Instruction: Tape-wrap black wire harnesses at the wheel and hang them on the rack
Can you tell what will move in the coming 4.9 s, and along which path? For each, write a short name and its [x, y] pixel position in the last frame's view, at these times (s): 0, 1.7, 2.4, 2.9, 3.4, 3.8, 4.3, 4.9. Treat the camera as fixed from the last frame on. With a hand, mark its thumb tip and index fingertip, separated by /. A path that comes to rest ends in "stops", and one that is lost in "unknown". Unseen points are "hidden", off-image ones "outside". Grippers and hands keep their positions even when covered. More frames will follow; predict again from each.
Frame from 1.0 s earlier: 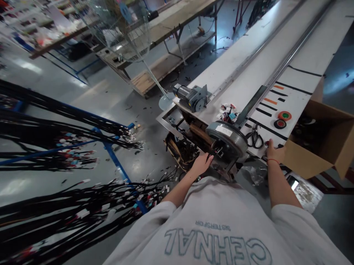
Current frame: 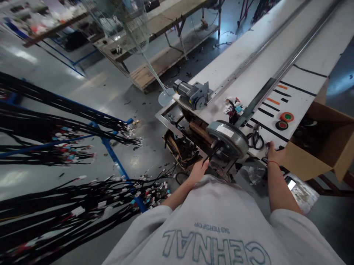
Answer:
black wire harness: [209, 155] [206, 163] [211, 156] [211, 159] [209, 159] [211, 159] [215, 155] [213, 156]
left hand: [208, 160]/[207, 167] [206, 173]/[207, 172] [208, 160]/[209, 167] [214, 151]/[212, 160] [210, 157]/[211, 163] [211, 150]/[214, 152] [212, 156]/[215, 158] [215, 168]/[212, 162]

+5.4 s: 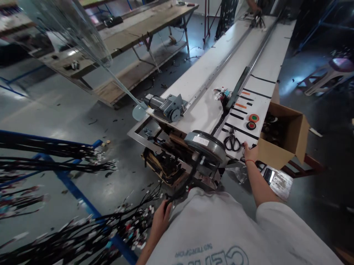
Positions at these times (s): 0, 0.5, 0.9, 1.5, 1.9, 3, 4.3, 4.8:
black wire harness: [191, 175] [189, 172] [190, 170] [194, 163] [192, 161] [214, 122] [222, 118] [220, 121]
black-handled scissors: [232, 140] [232, 140] [232, 140] [232, 140] [232, 140] [206, 187] [230, 145] [230, 145]
left hand: [172, 202]/[171, 203] [181, 188]/[181, 190] [190, 175]/[189, 180] [193, 159]/[199, 163] [197, 153]/[200, 158] [190, 151]/[185, 145] [200, 157]/[199, 164] [197, 173]/[196, 178]
right hand: [245, 143]/[253, 145] [244, 142]/[252, 145] [244, 142]/[252, 145] [198, 121]/[203, 129] [190, 128]/[194, 134] [205, 177]/[199, 191] [258, 124]/[257, 122] [250, 122]/[252, 120]

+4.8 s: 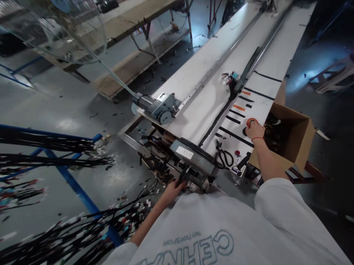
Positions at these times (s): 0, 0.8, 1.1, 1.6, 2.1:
black wire harness: [215, 125] [217, 120] [219, 120] [218, 118] [215, 114]
left hand: [185, 181]/[184, 186] [173, 207]/[167, 211] [176, 193]/[178, 196] [176, 175]/[178, 179] [173, 172]/[177, 176]
right hand: [248, 127]/[251, 124] [248, 125]/[251, 123] [247, 126]/[251, 123] [220, 147]/[218, 139] [186, 167]/[184, 168]

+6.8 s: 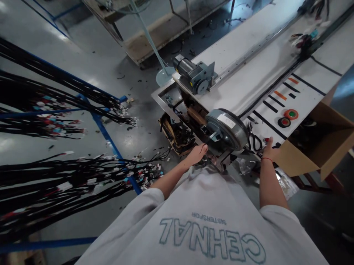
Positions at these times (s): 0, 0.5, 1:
left hand: [208, 145]/[206, 153] [206, 157]/[201, 159] [192, 161]/[193, 161]

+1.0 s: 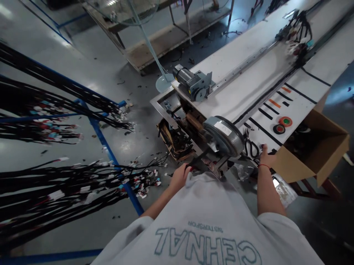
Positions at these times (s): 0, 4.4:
left hand: [189, 167]/[190, 168] [197, 159]/[196, 163]

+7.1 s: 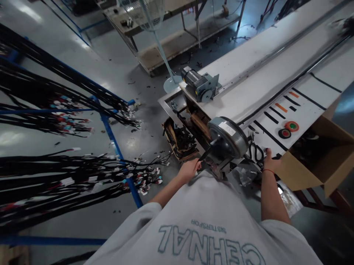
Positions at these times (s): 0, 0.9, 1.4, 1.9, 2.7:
black wire harness: [279, 91] [283, 89] [293, 87] [295, 89] [279, 97]
black-handled scissors: [254, 149] [254, 149] [254, 149] [254, 149] [219, 169]
left hand: [200, 162]/[200, 168] [210, 145]/[211, 153] [208, 142]/[211, 145] [222, 148]/[218, 150] [209, 135]/[206, 137]

